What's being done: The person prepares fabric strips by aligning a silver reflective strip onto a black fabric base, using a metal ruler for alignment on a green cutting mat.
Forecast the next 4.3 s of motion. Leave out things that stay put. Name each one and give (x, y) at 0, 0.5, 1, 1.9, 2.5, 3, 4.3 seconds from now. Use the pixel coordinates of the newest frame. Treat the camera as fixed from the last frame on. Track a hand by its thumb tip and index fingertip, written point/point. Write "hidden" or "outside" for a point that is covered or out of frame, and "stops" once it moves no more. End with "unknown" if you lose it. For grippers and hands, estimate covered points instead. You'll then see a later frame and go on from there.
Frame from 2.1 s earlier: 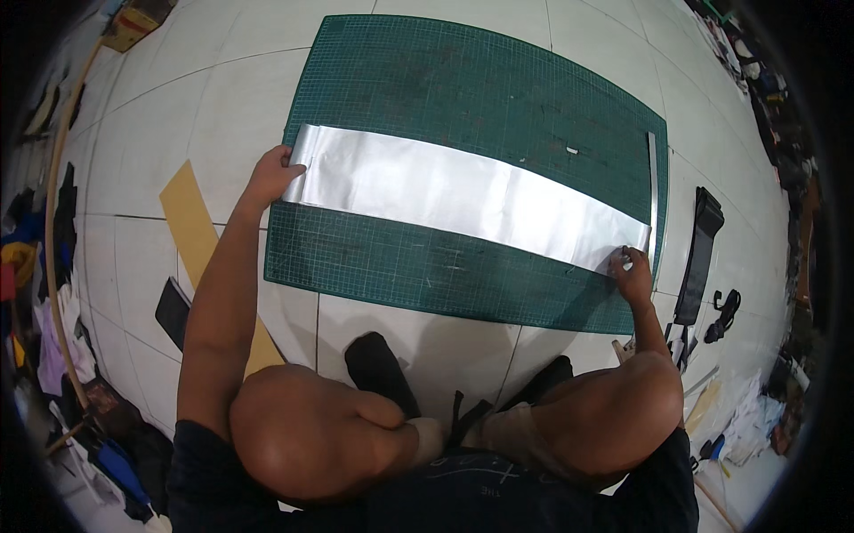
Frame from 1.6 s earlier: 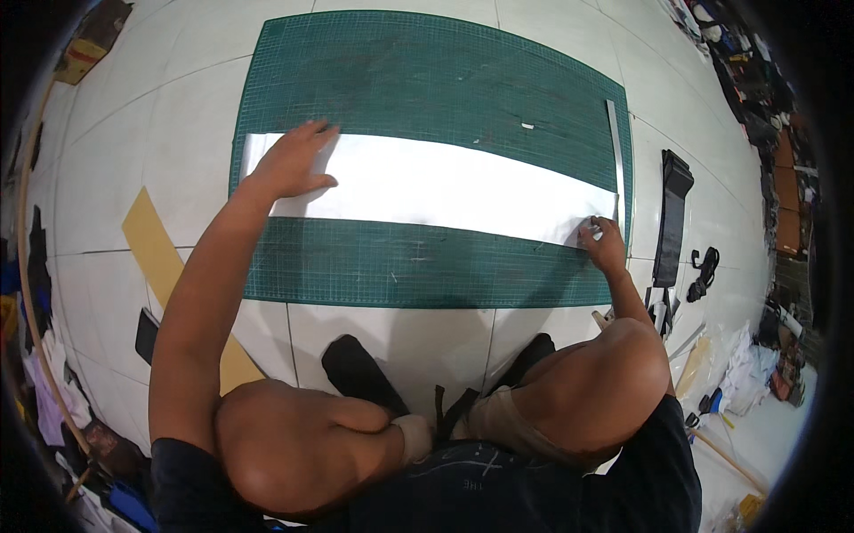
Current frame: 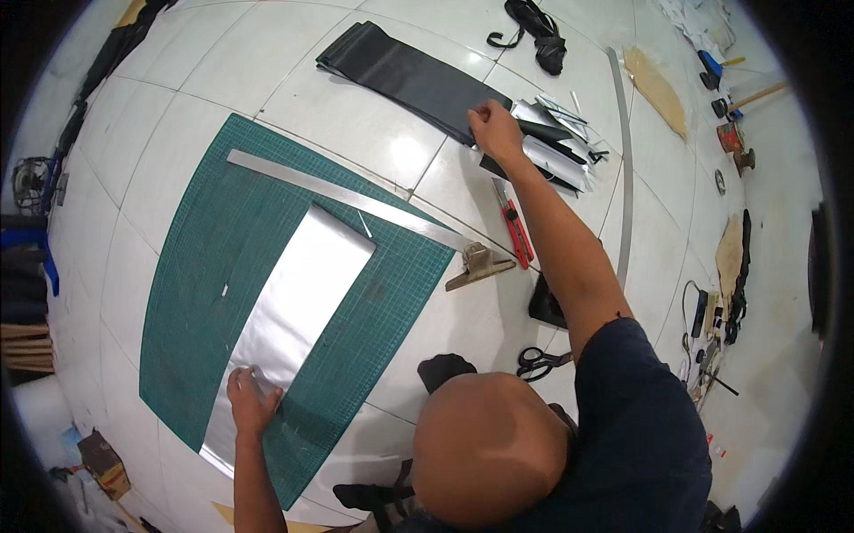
silver fabric strip with black backing: (278, 322) (275, 346) stops
silver fabric strip with black backing: (414, 80) (414, 80) (421, 93) (402, 52) (265, 309) (291, 322) (366, 403)
left hand: (277, 395)/(250, 369) (246, 190)/(234, 188) (349, 52)/(331, 45) (300, 33)/(296, 35) (217, 391)/(207, 372) (255, 405)/(247, 388) (350, 374)/(340, 351)
right hand: (469, 114)/(478, 113) (395, 143)/(399, 143) (388, 149)/(393, 148) (434, 116)/(412, 118) (326, 252)/(332, 240) (339, 267)/(343, 254) (363, 387)/(348, 352)

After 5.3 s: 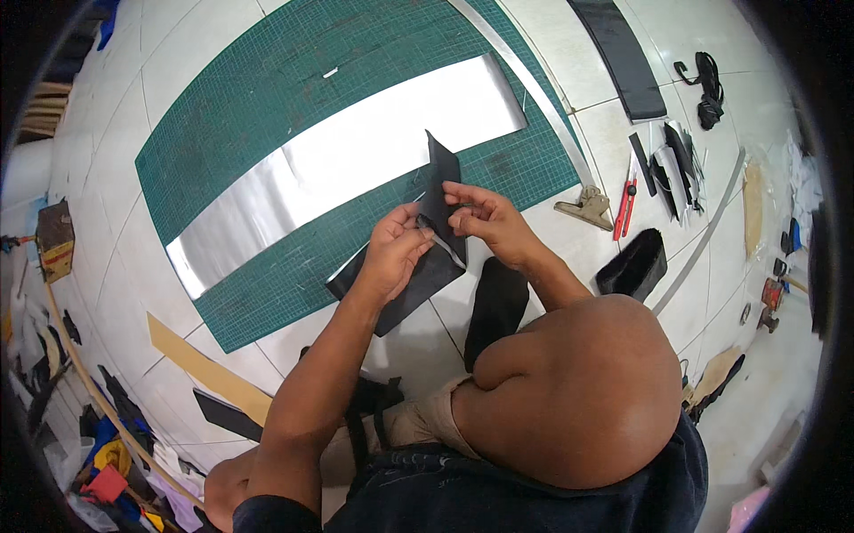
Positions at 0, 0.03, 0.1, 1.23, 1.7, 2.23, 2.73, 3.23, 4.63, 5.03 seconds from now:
silver fabric strip with black backing: (414, 266) (414, 268) (415, 268) (406, 256) (444, 233) (427, 239) (409, 256) (409, 259) (352, 267) (367, 258)
left hand: (427, 229)/(432, 203) (429, 229)/(434, 204) (431, 229)/(438, 204) (457, 225)/(450, 195) (451, 235)/(445, 210) (368, 271)/(354, 246) (325, 292)/(312, 276) (324, 297)/(313, 284) (202, 351)/(201, 340) (235, 336)/(231, 329)
right hand: (457, 223)/(446, 188) (458, 223)/(447, 189) (459, 225)/(449, 189) (471, 218)/(464, 192) (526, 218)/(529, 196) (519, 191)/(524, 165) (523, 190)/(523, 169) (523, 189)/(521, 172) (551, 188)/(560, 172) (556, 182)/(564, 169)

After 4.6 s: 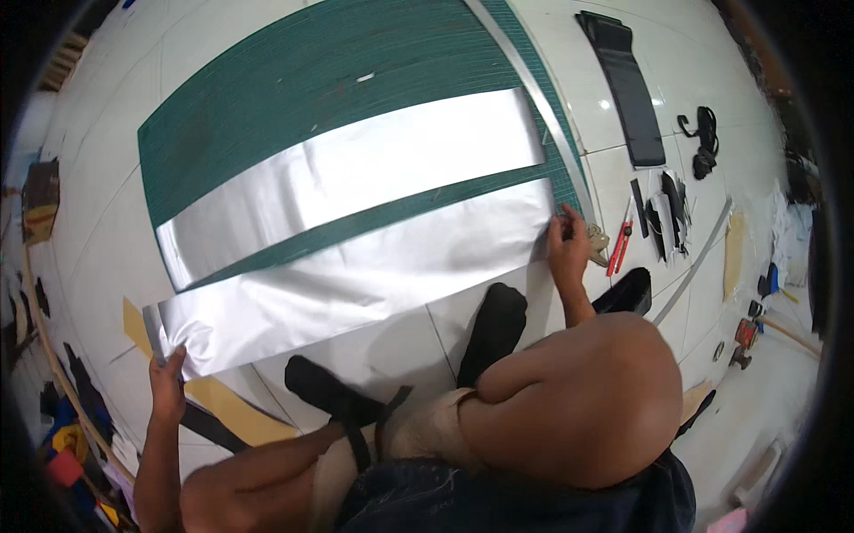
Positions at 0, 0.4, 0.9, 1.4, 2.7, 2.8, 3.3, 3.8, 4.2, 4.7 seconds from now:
silver fabric strip with black backing: (360, 277) (373, 270) (375, 271) (336, 165) (326, 182) (325, 183) (321, 184) (326, 179) (341, 177) (354, 162)
left hand: (183, 347)/(183, 336) (217, 336)/(213, 328) (203, 347)/(203, 339) (134, 285)/(139, 275) (186, 255)/(186, 251) (187, 255)/(187, 251) (190, 254)/(183, 250) (209, 235)/(181, 214) (290, 246)/(288, 201) (334, 212)/(323, 161)
right hand: (556, 222)/(565, 207) (561, 216)/(569, 205) (560, 222)/(570, 211) (535, 122)/(554, 120) (541, 128)/(553, 116) (541, 129)/(552, 115) (539, 129)/(550, 115) (537, 129)/(547, 117) (529, 128)/(536, 123) (523, 130)/(529, 126)

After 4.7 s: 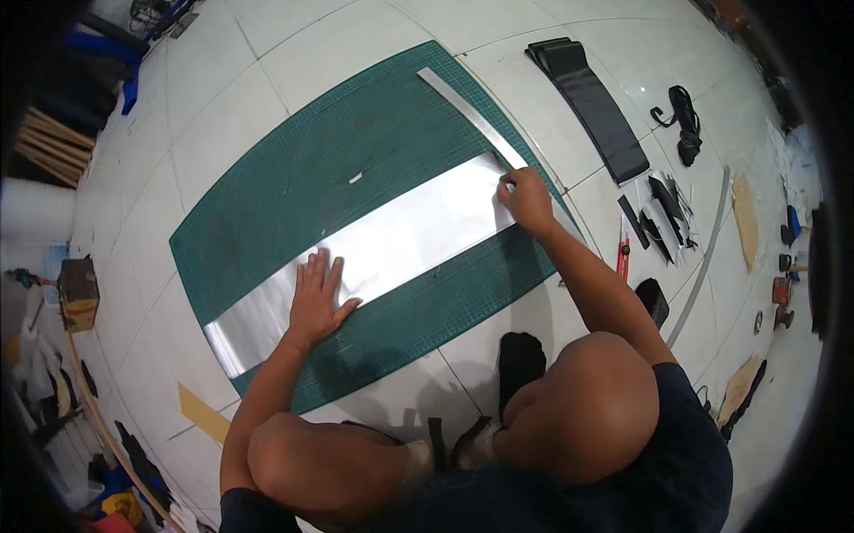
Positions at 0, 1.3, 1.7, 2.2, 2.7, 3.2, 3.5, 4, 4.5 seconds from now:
silver fabric strip with black backing: (595, 109) (595, 109) (589, 112) (594, 115) (630, 76) (461, 304) (475, 308) stops
left hand: (355, 301)/(337, 259) (389, 173)/(375, 158) (549, 51)/(531, 32) (557, 44)/(548, 38) (574, 19)/(559, 18) (375, 354)/(372, 344) (402, 368)/(378, 346) (413, 379)/(416, 352) (430, 369)/(436, 346)
right hand: (502, 188)/(506, 182) (568, 166)/(570, 166) (565, 169)/(569, 170) (563, 167)/(567, 169) (605, 174)/(562, 146) (531, 293)/(529, 281) (532, 300)/(535, 289) (530, 300)/(533, 288) (528, 302)/(527, 294)

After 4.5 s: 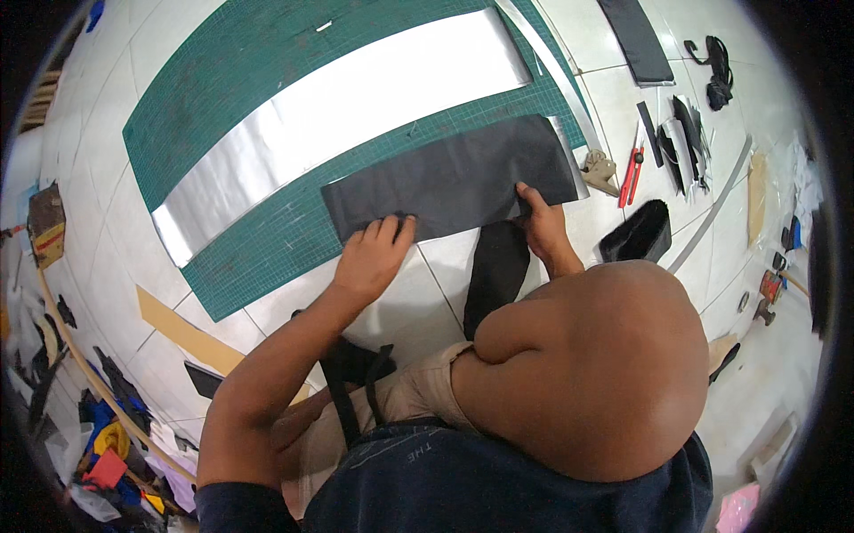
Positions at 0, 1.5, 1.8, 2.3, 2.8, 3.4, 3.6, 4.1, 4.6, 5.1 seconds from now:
silver fabric strip with black backing: (451, 180) (459, 175) (413, 201) (362, 208) (366, 210) (358, 212) (351, 218) (361, 216) stops
left hand: (395, 248)/(405, 221) (425, 169)/(405, 143) (301, 217)/(284, 198) (209, 268)/(203, 253) (200, 284)/(194, 274) (188, 302)/(183, 291) (188, 309)/(183, 297) (205, 287)/(201, 281) (206, 281)/(199, 280) (205, 279)/(198, 278)
right hand: (522, 185)/(521, 177) (420, 245)/(424, 223) (534, 171)/(554, 148) (538, 171)/(550, 151) (545, 169)/(561, 148) (531, 166)/(556, 151) (528, 167)/(553, 151) (533, 167)/(551, 151) (539, 169)/(551, 152) (549, 168)/(558, 148)

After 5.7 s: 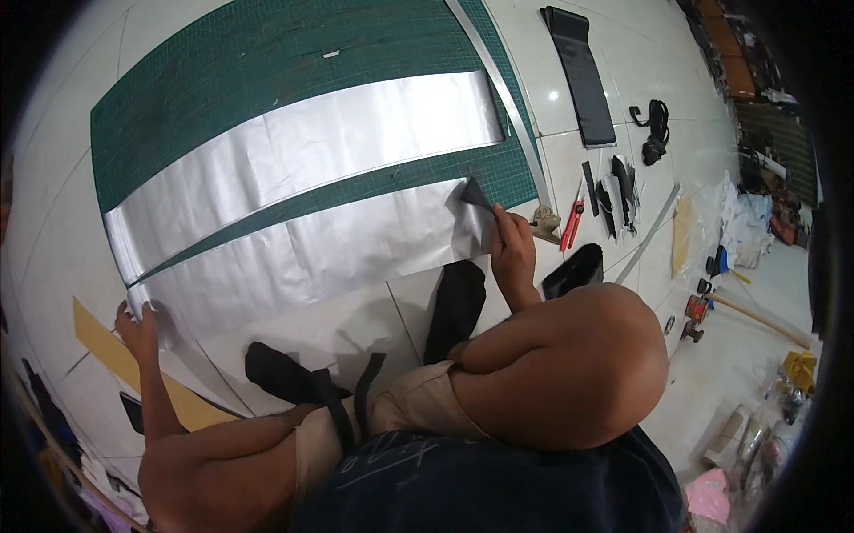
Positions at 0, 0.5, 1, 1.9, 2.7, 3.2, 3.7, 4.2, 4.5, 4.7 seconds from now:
silver fabric strip with black backing: (320, 256) (288, 252) (392, 248) (402, 245) stops
left hand: (143, 306)/(129, 302) (387, 216)/(411, 177) (471, 190)/(469, 183) (469, 184)/(459, 174) (466, 192)/(459, 179) (463, 195)/(458, 177) (467, 191)/(458, 179) stops
right hand: (496, 226)/(498, 207) (491, 231)/(493, 214) (500, 208)/(508, 196) (486, 208)/(496, 195) (480, 217)/(499, 203) (486, 210)/(497, 204) stops

